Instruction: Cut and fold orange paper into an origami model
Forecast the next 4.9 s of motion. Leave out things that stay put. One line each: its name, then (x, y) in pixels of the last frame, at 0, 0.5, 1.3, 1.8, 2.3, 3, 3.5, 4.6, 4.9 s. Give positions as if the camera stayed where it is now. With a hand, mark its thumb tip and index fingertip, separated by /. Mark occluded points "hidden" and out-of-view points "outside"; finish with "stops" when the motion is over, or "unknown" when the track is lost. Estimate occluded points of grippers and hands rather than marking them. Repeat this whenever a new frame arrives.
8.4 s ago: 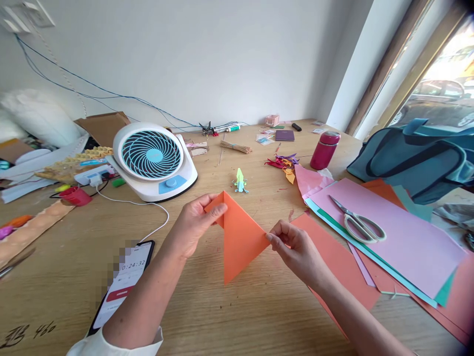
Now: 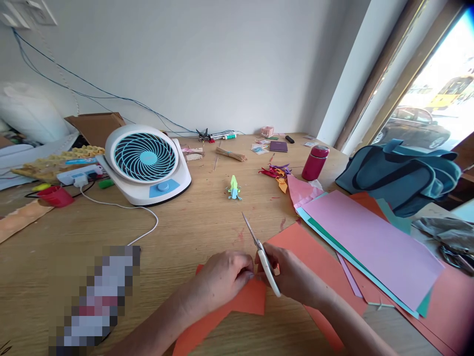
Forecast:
folded orange paper: (233, 302) (237, 275) (234, 263) (237, 281) (240, 258) (241, 296) (245, 295) (232, 275) (225, 265)
white-handled scissors: (261, 255) (282, 237) (284, 234) (273, 249) (275, 241) (270, 247) (265, 251) (262, 255) (261, 255)
left hand: (247, 275)/(253, 283) (230, 248)/(225, 257) (224, 231)/(217, 239) (235, 245)/(224, 252) (229, 224)/(232, 228) (242, 270)/(251, 249) (250, 270)/(253, 246) (237, 247)/(240, 234) (231, 237)/(230, 226)
right hand: (261, 273)/(263, 271) (276, 257)/(277, 252) (274, 256)/(278, 250) (269, 273)/(269, 268) (265, 263)/(273, 257) (261, 268)/(269, 265) (260, 272)/(264, 267) (256, 277)/(262, 271) (258, 276)/(264, 271)

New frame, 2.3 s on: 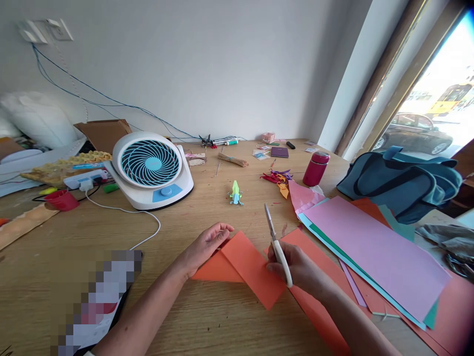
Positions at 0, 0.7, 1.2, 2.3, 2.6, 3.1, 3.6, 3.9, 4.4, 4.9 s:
folded orange paper: (241, 264) (243, 303) (246, 302) (234, 281) (227, 271) (225, 269) (244, 289) (247, 279) (259, 256) (269, 246)
white-handled scissors: (277, 247) (272, 253) (267, 257) (264, 261) (263, 261) (269, 258) (266, 257) (271, 252) (290, 235) (301, 227)
left hand: (231, 229)/(234, 233) (244, 277)/(253, 255) (252, 276)/(254, 251) (239, 253)/(242, 240) (233, 243)/(232, 231) (230, 240)/(228, 230) (247, 257)/(247, 244) (255, 243)/(255, 232) (223, 212)/(238, 219) (219, 211)/(239, 219)
right hand: (267, 269)/(275, 264) (263, 274)/(271, 271) (261, 279)/(266, 273) (258, 283)/(264, 278) (260, 283)/(266, 277) (266, 280)/(270, 275) (258, 281)/(264, 275) (265, 273)/(270, 270) (277, 252)/(285, 251) (285, 240)/(292, 240)

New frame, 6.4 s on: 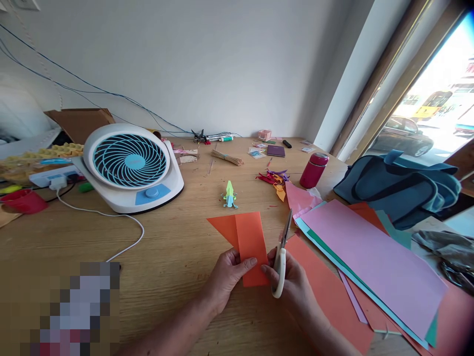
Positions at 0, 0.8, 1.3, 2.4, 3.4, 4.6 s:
folded orange paper: (247, 239) (241, 241) (241, 243) (199, 219) (212, 223) (214, 224)
white-handled scissors: (281, 257) (281, 255) (280, 254) (265, 270) (263, 285) (263, 282)
left hand: (260, 258)/(260, 253) (261, 261)/(265, 260) (259, 259)/(260, 256) (215, 224)/(211, 222) (222, 230)/(220, 228) (233, 236)/(231, 241)
right hand: (261, 267)/(267, 263) (262, 268)/(266, 263) (261, 267)/(267, 263) (257, 275)/(263, 285) (263, 284)/(248, 305) (265, 280)/(246, 303)

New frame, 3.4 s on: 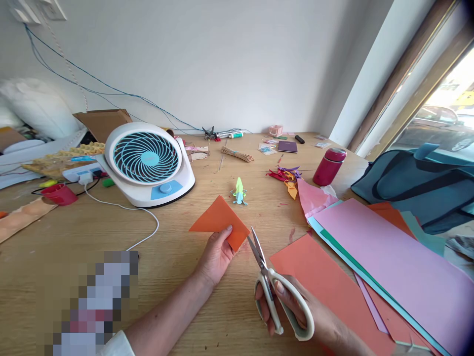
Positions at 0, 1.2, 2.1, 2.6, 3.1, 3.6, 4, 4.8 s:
left hand: (231, 226)/(230, 224) (243, 233)/(240, 237) (243, 233)/(241, 231) (242, 232)/(242, 231) (239, 230)/(239, 230) (238, 230)/(238, 229) (238, 229)/(239, 227) (242, 235)/(242, 228)

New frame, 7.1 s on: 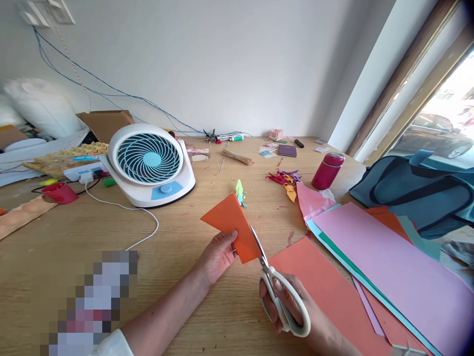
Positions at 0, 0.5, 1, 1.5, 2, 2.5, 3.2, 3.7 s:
folded orange paper: (233, 222) (233, 223) (234, 225) (238, 227) (238, 228) (240, 229) (241, 230) (242, 232)
left hand: (237, 232)/(239, 227) (239, 233)/(240, 231) (240, 234)/(243, 231) (244, 237)/(246, 237) (246, 239)/(249, 238) (247, 240)/(250, 240) (248, 241)/(252, 243) (250, 244)/(255, 246)

